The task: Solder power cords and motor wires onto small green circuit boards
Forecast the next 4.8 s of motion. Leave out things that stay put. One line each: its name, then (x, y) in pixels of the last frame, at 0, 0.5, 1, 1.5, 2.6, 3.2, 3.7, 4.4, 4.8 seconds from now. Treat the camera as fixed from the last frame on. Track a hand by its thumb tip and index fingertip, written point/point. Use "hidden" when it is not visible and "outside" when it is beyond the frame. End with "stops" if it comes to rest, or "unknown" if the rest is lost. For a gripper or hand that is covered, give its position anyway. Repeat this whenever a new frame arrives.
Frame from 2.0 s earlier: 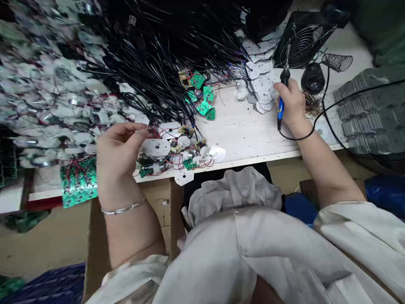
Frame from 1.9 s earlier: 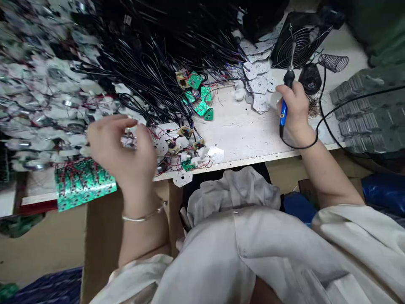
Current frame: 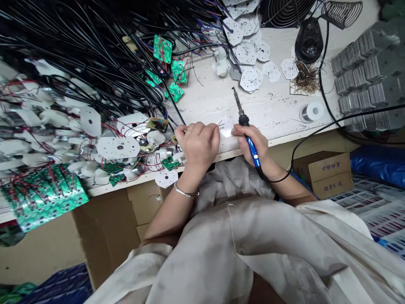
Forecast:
blue soldering iron: (248, 138) (247, 136) (307, 124) (310, 131) (260, 145) (257, 144) (244, 136) (242, 137) (255, 137)
right hand: (240, 140)/(235, 130) (239, 140)/(233, 125) (307, 112)/(297, 110) (317, 114)/(305, 112) (252, 137)/(245, 138) (250, 139)/(243, 140) (238, 142)/(233, 128) (234, 140)/(229, 128) (247, 138)/(243, 129)

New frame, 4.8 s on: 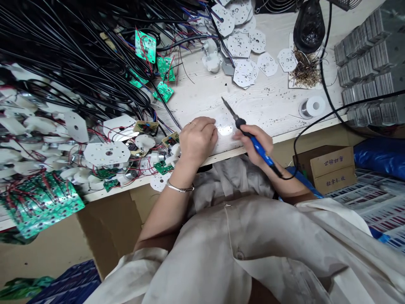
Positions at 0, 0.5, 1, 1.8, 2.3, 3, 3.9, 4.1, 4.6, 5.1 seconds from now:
blue soldering iron: (250, 137) (255, 144) (254, 144) (241, 137) (242, 137) (241, 137) (244, 133) (261, 139) (258, 147) (258, 146)
left hand: (214, 127)/(216, 130) (213, 128)/(215, 132) (212, 128)/(215, 131) (217, 128)/(218, 131) (19, 98)/outside unknown
right hand: (242, 139)/(237, 129) (249, 137)/(240, 139) (248, 137)/(239, 140) (235, 142)/(233, 128) (236, 142)/(233, 130) (233, 139)/(230, 126) (237, 138)/(234, 121) (253, 137)/(247, 124) (251, 141)/(243, 142) (252, 139)/(243, 141)

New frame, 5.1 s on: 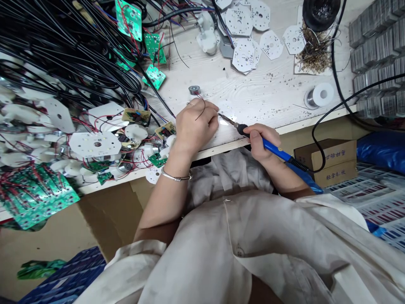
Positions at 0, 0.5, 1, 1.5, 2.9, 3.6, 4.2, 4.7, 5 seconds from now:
blue soldering iron: (258, 139) (262, 134) (241, 125) (240, 127) (259, 139) (259, 139) (258, 128) (260, 67) (253, 60)
white octagonal LED board: (228, 113) (228, 113) (225, 115) (226, 117) (226, 115) (226, 115) (226, 115) (226, 115) (206, 127)
small motor with wires: (194, 90) (195, 90) (197, 91) (197, 91) (205, 96) (204, 95) (204, 96) (203, 95) (186, 130)
left hand: (213, 115)/(216, 118) (213, 114)/(215, 118) (197, 131)/(201, 124) (217, 117)/(221, 113) (212, 121)/(215, 125) (212, 120)/(215, 123) (213, 121)/(216, 124) (210, 116)/(212, 116) (178, 124)/(188, 125)
right hand: (252, 131)/(242, 133) (255, 130)/(249, 122) (232, 130)/(229, 115) (231, 130)/(228, 115) (254, 132)/(245, 133) (254, 131)/(244, 132) (249, 131)/(251, 117) (247, 79)/(246, 56) (245, 72)/(238, 51)

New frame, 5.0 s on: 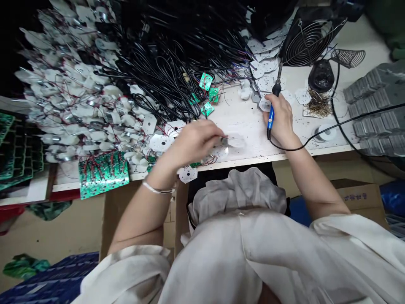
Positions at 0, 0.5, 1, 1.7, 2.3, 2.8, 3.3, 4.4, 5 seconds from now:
blue soldering iron: (273, 104) (279, 110) (264, 133) (252, 131) (254, 129) (281, 134) (325, 146) (290, 147) (267, 148)
white octagonal LED board: (235, 142) (206, 153) (226, 164) stops
white octagonal LED board: hidden (268, 105) (242, 134) stops
left hand: (220, 136)/(224, 139) (191, 151)/(194, 156) (215, 102)/(212, 104) (231, 105)/(227, 111) (235, 131)/(236, 133) stops
right hand: (267, 110)/(264, 98) (272, 111)/(265, 104) (256, 140)/(250, 129) (249, 138)/(240, 126) (249, 137)/(242, 123) (273, 132)/(268, 121) (330, 133)/(321, 131) (289, 137)/(282, 135) (261, 142)/(255, 141)

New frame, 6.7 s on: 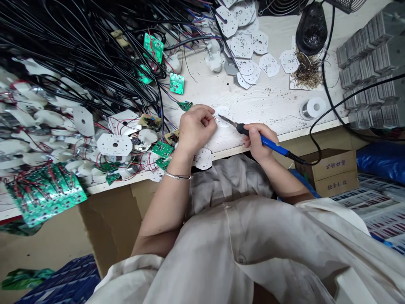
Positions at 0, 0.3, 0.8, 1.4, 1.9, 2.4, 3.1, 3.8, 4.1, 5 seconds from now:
blue soldering iron: (256, 136) (252, 136) (251, 136) (241, 126) (242, 129) (239, 130) (237, 131) (237, 129) (236, 128) (254, 138)
small green circuit board with cord: (185, 106) (185, 105) (185, 106) (185, 106) (193, 108) (182, 110) stops
small motor with wires: hidden hidden hidden hidden hidden hidden outside (210, 107) (198, 102) (205, 98)
left hand: (209, 122)/(212, 124) (209, 122)/(212, 124) (209, 122)/(212, 124) (209, 122)/(212, 124) (215, 121)/(219, 119) (11, 106)/outside unknown
right hand: (250, 128)/(243, 128) (246, 127)/(237, 129) (244, 128)/(236, 130) (235, 131)/(232, 116) (232, 130)/(228, 120) (233, 132)/(227, 121) (231, 133)/(226, 123) (231, 129)/(225, 118) (230, 129)/(225, 118) (249, 130)/(241, 131)

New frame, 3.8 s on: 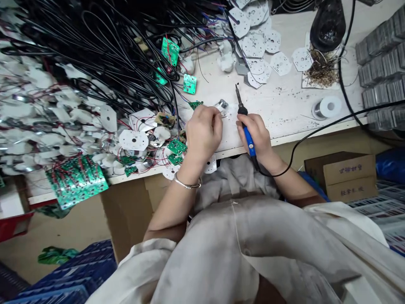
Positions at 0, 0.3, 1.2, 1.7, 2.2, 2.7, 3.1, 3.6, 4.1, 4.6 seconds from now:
blue soldering iron: (246, 128) (246, 127) (263, 137) (262, 136) (264, 136) (264, 136) (262, 137) (261, 137) (261, 138) (270, 124)
small motor with wires: (221, 106) (209, 101) (216, 98) stops
left hand: (220, 114)/(218, 118) (205, 104)/(208, 109) (221, 120)/(223, 122) stops
right hand: (240, 128)/(235, 117) (240, 128)/(234, 117) (258, 129)/(250, 130) (255, 130)/(248, 131) (259, 131)/(252, 129) (258, 129)/(252, 128) (257, 129)/(249, 131) (256, 130)/(248, 132) (257, 130)/(248, 132) (263, 126)/(265, 111)

